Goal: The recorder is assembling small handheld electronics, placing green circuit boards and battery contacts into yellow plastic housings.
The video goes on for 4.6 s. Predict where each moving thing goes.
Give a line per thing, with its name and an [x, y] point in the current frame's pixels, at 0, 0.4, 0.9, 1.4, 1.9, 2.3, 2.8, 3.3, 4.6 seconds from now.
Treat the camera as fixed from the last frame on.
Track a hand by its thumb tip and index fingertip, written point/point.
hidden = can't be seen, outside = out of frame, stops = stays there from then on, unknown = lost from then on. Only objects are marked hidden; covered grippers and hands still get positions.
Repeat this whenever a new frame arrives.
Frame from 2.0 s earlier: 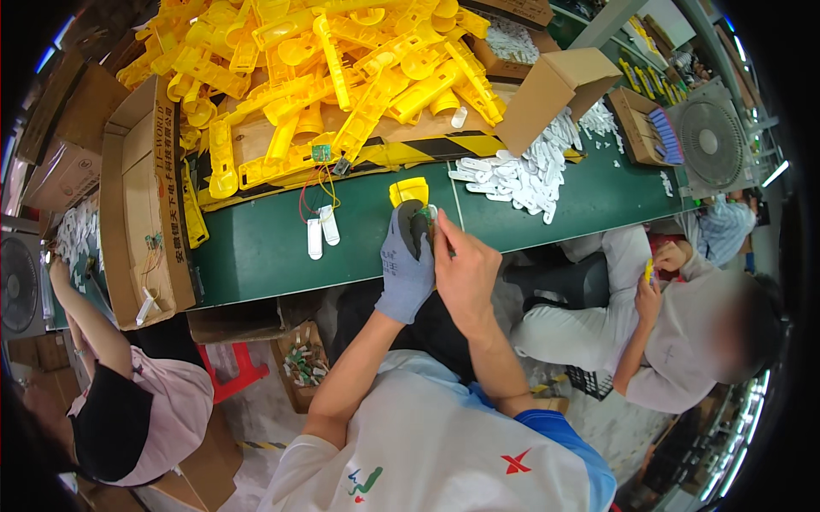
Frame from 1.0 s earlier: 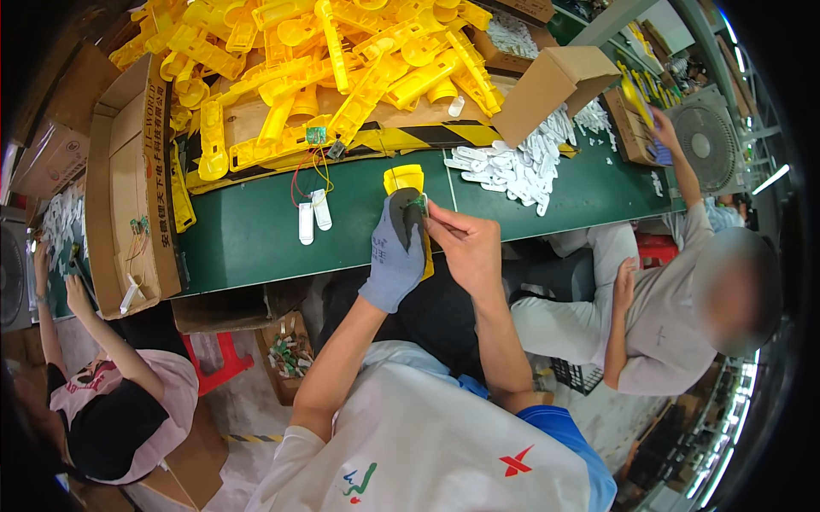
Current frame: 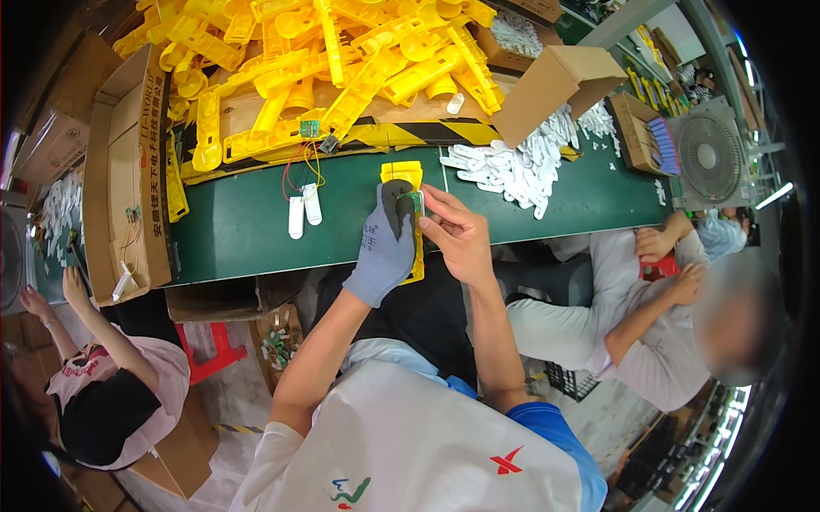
yellow plastic housing: [406, 215] [408, 216] [405, 219] [439, 215] [465, 255] [468, 261] [466, 273] [464, 254] [664, 321]
green circuit board with wires: [415, 201] [414, 202] [410, 205] [426, 202] [461, 252] [463, 258] [456, 254] [449, 251] hidden
small white plastic piece: [422, 201] [421, 204] [417, 207] [437, 202] [469, 252] hidden hidden hidden hidden
left hand: [409, 209]/[406, 190] [405, 211]/[404, 197] [399, 216]/[404, 199] [427, 209]/[406, 175] [463, 278]/[443, 209] [460, 288]/[437, 218] [442, 280]/[451, 238] [451, 277]/[420, 210] [307, 232]/[288, 199]
right hand: [423, 223]/[421, 192] [423, 222]/[420, 194] [417, 227]/[416, 200] [423, 265]/[445, 208] [454, 302]/[482, 241] [477, 283]/[483, 271] [471, 283]/[478, 276] [480, 278]/[483, 274] [565, 178]/[574, 171]

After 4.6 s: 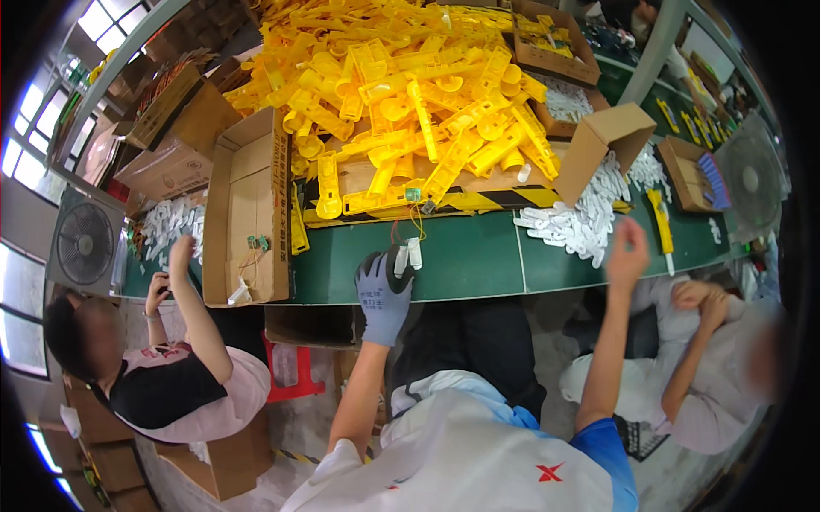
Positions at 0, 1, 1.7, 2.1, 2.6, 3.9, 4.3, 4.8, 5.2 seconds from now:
green circuit board with wires and white strip: [428, 207] [460, 255] [484, 273] [490, 281] [497, 266] [535, 268] [514, 255] [477, 288] [471, 292]
left hand: [408, 276]/[394, 247] [461, 263]/[451, 238] [471, 275]/[478, 257] [469, 282]/[474, 267] [483, 314]/[481, 277] [466, 308]/[473, 292] [479, 329]/[477, 314] [468, 292]/[461, 264] [455, 290]/[450, 289]
right hand: [618, 226]/[626, 219] [456, 300]/[463, 295] [490, 296]/[497, 267] [502, 285]/[496, 283] [513, 273]/[515, 264] [556, 271]/[555, 262] [538, 261]/[532, 253] [487, 288]/[482, 285] [481, 298]/[476, 290]

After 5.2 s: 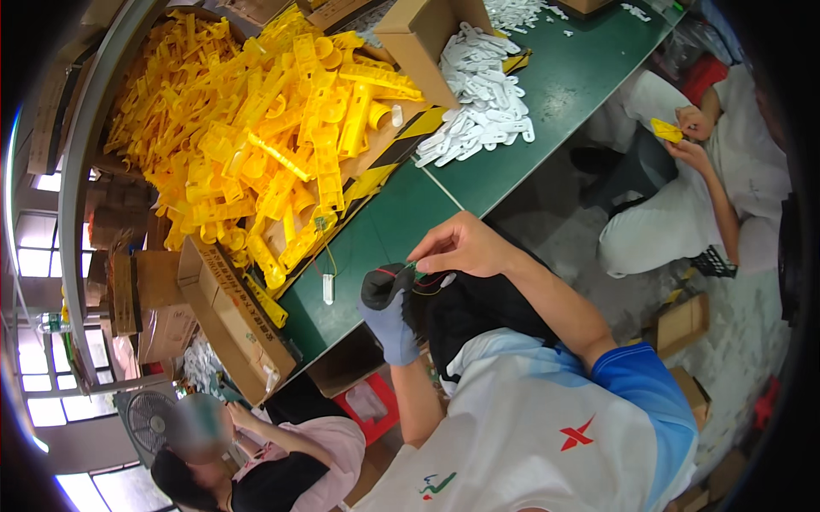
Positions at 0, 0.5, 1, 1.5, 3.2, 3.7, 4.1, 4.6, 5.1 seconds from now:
green circuit board with wires and white strip: [411, 266] [425, 244] [433, 211] [444, 305] [408, 211] [403, 220] [404, 228] [401, 219] [402, 213]
yellow plastic housing: [328, 169] [328, 169] [325, 144] [397, 235] [418, 232] [413, 239] [417, 241] [411, 238] [413, 235]
left hand: [404, 271]/[397, 275] [404, 248]/[394, 246] [344, 168]/[302, 159] [362, 232]/[403, 212] [399, 220]/[408, 214] [397, 227]/[401, 219] [408, 229]/[399, 221] [389, 220]/[408, 214] [389, 218]/[411, 212]
right hand: [423, 266]/[415, 261] [435, 246]/[430, 239] [451, 208]/[446, 203] [456, 293]/[451, 287] [413, 206]/[414, 202] [412, 215]/[417, 217] [414, 220]/[421, 222] [452, 153]/[447, 143] [444, 149]/[443, 146]

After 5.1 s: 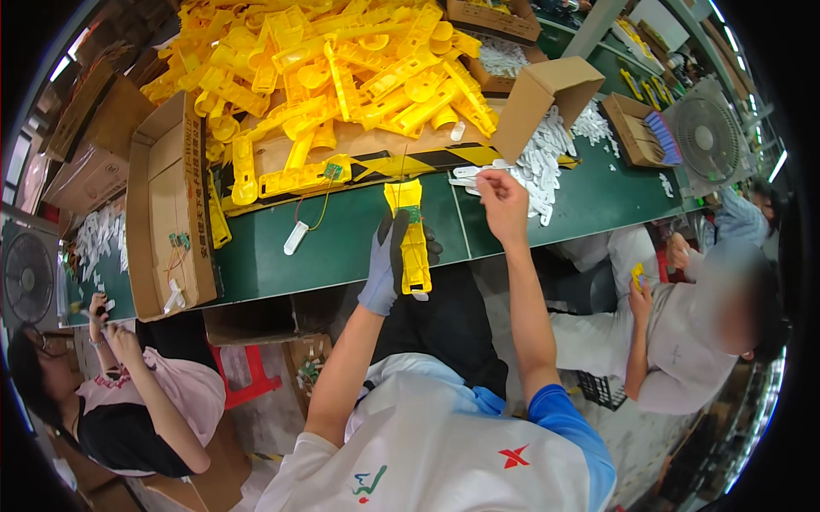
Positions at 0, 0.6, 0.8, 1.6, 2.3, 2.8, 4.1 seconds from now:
green circuit board with wires and white strip: [410, 214] [411, 214] [413, 216] [419, 220] [418, 223] [418, 225] [426, 223]
small white plastic piece: [475, 187] [435, 230] [436, 233] [432, 218] stops
left hand: [397, 210]/[417, 217] [402, 210]/[415, 215] [408, 215]/[416, 217] [412, 225]/[401, 207] [412, 233]/[409, 219] [411, 235]/[407, 223] [421, 233]/[419, 219]
right hand: [476, 185]/[476, 182] [442, 231]/[443, 225] [445, 223]/[446, 223] [426, 232]/[427, 210] [427, 238]/[424, 215] [428, 236]/[424, 214] [434, 238]/[432, 214]

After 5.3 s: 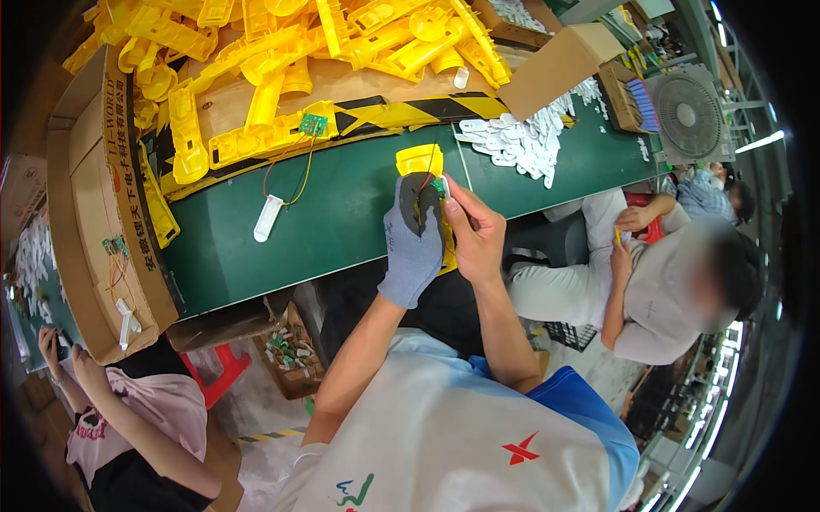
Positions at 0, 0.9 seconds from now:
green circuit board with wires and white strip: [438, 186] [474, 186]
yellow plastic housing: [432, 210] [464, 201]
small white plastic piece: [446, 187] [482, 185]
left hand: [433, 196]/[428, 182] [470, 193]/[451, 159]
right hand: [448, 202]/[445, 178] [473, 244]/[462, 213]

